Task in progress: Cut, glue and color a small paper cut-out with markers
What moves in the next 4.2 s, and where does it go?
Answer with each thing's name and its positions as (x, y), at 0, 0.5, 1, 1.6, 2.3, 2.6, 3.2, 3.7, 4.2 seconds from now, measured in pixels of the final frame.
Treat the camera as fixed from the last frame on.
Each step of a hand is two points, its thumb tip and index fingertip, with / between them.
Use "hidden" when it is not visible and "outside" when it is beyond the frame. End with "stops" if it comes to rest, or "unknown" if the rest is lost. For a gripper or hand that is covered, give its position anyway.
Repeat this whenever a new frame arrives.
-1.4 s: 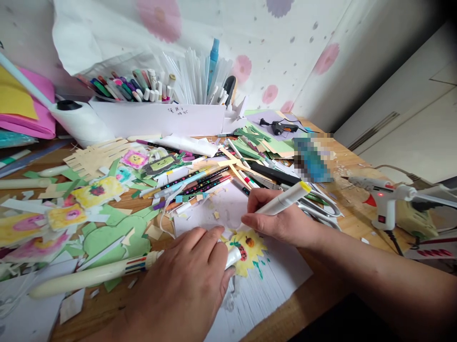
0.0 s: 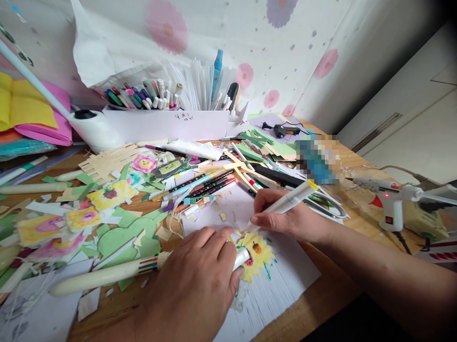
white marker with yellow end: (284, 204) (285, 204) (286, 203) (282, 205) (289, 200) (295, 202) (296, 218) (284, 214) (282, 212)
white and yellow marker cap: (241, 257) (242, 260) (242, 259) (243, 261) (244, 262) (258, 288) (264, 313) stops
yellow bag-shaped paper cut-out with fruit drawings: (254, 254) (255, 256) (255, 256) (255, 256) (257, 256) (257, 260) (261, 287) (257, 287) (256, 288)
left hand: (232, 261)/(236, 253) (230, 265)/(236, 262) (228, 265)/(236, 264) (229, 263)/(234, 264) (228, 266)/(236, 266) (247, 288)/(249, 275) (257, 309)/(246, 305) (251, 317)/(245, 309) (252, 315)/(247, 309)
right hand: (247, 224)/(261, 221) (247, 225)/(262, 223) (251, 224)/(264, 221) (251, 222)/(262, 220) (260, 208)/(270, 211) (261, 212)/(268, 212) (258, 244)/(270, 236) (245, 238)/(258, 235) (245, 235)/(259, 234)

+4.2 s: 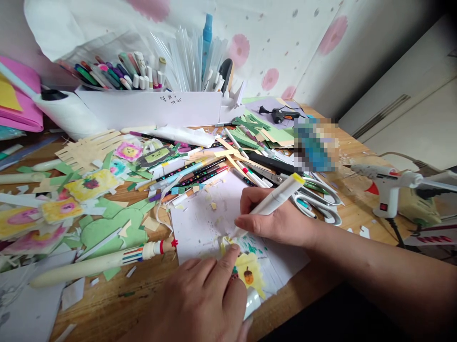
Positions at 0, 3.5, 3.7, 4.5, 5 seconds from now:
white marker with yellow end: (273, 201) (280, 228) (278, 222) (278, 229) (309, 193)
white and yellow marker cap: (252, 301) hidden (244, 291) (222, 262) (207, 242)
yellow bag-shaped paper cut-out with fruit drawings: (245, 275) (238, 268) (238, 265) (238, 266) (204, 255)
left hand: (239, 301)/(235, 295) (216, 309)/(224, 292) (215, 307)/(224, 298) (212, 311)/(225, 299) (209, 251)/(197, 259)
right hand: (233, 225)/(248, 223) (227, 243)/(244, 242) (226, 241)/(245, 241) (226, 245)/(246, 243) (266, 193)/(279, 203)

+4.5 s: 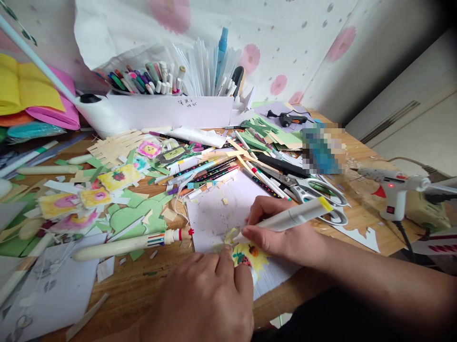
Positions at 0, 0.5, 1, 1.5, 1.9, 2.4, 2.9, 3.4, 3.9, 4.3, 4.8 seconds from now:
white marker with yellow end: (287, 219) (316, 188) (336, 242) hidden (266, 219) (309, 202) (289, 199) (287, 202) (288, 202) (291, 197) (289, 197)
white and yellow marker cap: (236, 248) (224, 228) (192, 190) (215, 194) (206, 195) (238, 253) (236, 258) (234, 255) (231, 252) stops
yellow bag-shaped paper cut-out with fruit drawings: (248, 256) (219, 241) (219, 241) (219, 241) (219, 241) (236, 235) (230, 238) (229, 237) (229, 235) stops
left hand: (225, 293)/(237, 284) (227, 234)/(215, 243) (202, 196)/(198, 191) (218, 201)/(213, 203) (216, 201)/(214, 207) (239, 263)/(232, 248) (236, 265)/(232, 255) (234, 258)/(233, 251) (232, 256)/(236, 248) (233, 255)/(239, 247) (232, 256)/(235, 250)
right hand: (240, 232)/(257, 232) (276, 188)/(288, 198) unknown

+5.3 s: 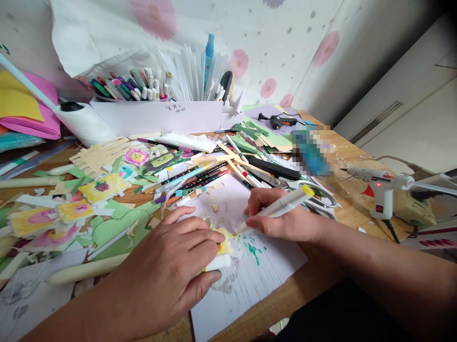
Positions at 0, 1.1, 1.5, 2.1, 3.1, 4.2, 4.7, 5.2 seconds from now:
white marker with yellow end: (277, 208) (283, 214) (280, 229) (286, 218) (292, 224) (283, 215) (313, 196) (301, 215)
white and yellow marker cap: (218, 262) (213, 264) (213, 263) (212, 264) (221, 267) (219, 259) (221, 258) (226, 271)
left hand: (218, 267)/(223, 260) (215, 270)/(221, 264) (211, 268)/(219, 266) (209, 268)/(222, 259) (204, 261)/(214, 266) (217, 260)/(227, 254) (212, 256)/(223, 251) (223, 269)/(231, 264)
right hand: (248, 224)/(260, 222) (253, 230)/(264, 228) (249, 245)/(264, 241) (253, 237)/(267, 236) (255, 247)/(270, 243) (258, 230)/(267, 225) (277, 200)/(285, 202) (266, 225)/(270, 220)

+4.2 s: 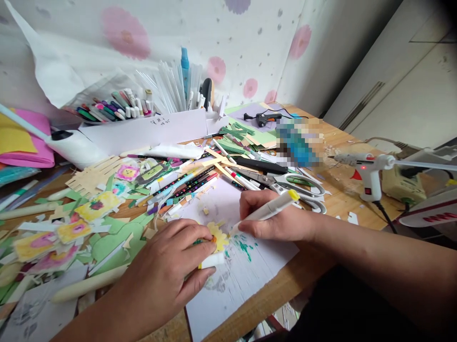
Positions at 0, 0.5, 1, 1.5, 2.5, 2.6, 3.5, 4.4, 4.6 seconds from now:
white marker with yellow end: (266, 211) (291, 189) (279, 209) (291, 213) (264, 239) (262, 240) (265, 241) (264, 255) (261, 279)
white and yellow marker cap: (211, 260) (213, 259) (217, 271) (214, 266) (203, 265) stops
yellow bag-shaped paper cut-out with fruit drawings: (216, 238) (215, 239) (214, 254) (211, 266) (206, 278) stops
left hand: (209, 261)/(218, 255) (204, 259)/(216, 252) (214, 269)/(221, 264) (206, 266)/(215, 261) (199, 265)/(208, 268) (199, 264)/(208, 267) (201, 267)/(207, 265) (200, 269)/(205, 267) (197, 263)/(204, 267)
right hand: (243, 228)/(252, 223) (259, 197)/(268, 198) (247, 223)/(253, 217) (252, 213)/(260, 214) (231, 263)/(245, 258) (231, 260)/(242, 255) (231, 265)/(245, 260) (230, 281)/(242, 272) (219, 301)/(233, 288)

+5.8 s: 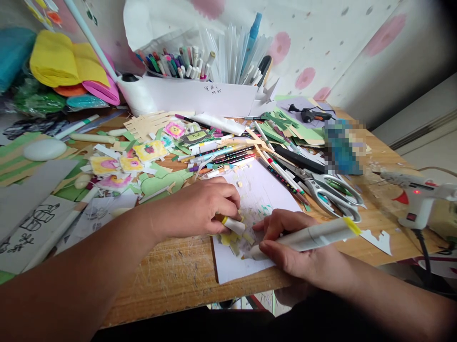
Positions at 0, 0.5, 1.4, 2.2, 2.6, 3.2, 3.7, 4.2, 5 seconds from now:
white marker with yellow end: (306, 239) (303, 243) (304, 242) (325, 226) (361, 200) (317, 222) (286, 241) (259, 248) (311, 202)
white and yellow marker cap: (233, 224) (233, 222) (233, 224) (231, 223) (216, 161) hidden hidden hidden hidden
yellow bag-shaped paper cut-out with fruit drawings: (232, 237) (230, 234) (231, 235) (228, 235) (230, 216) (229, 220) (236, 229) (230, 229) (248, 201)
left hand: (228, 223)/(234, 225) (228, 222)/(235, 224) (228, 225)/(235, 224) (230, 229)/(235, 225) (222, 167)/(221, 164) (213, 235)/(227, 216) (212, 222)/(228, 224) (216, 228)/(231, 221) (239, 200)/(239, 176)
right hand: (256, 245)/(272, 250) (254, 247)/(270, 252) (250, 244)/(268, 252) (272, 239)/(288, 248) (305, 198)/(298, 176) (283, 208)/(269, 193) (261, 237)/(253, 215) (240, 252)/(233, 232) (269, 192)/(272, 181)

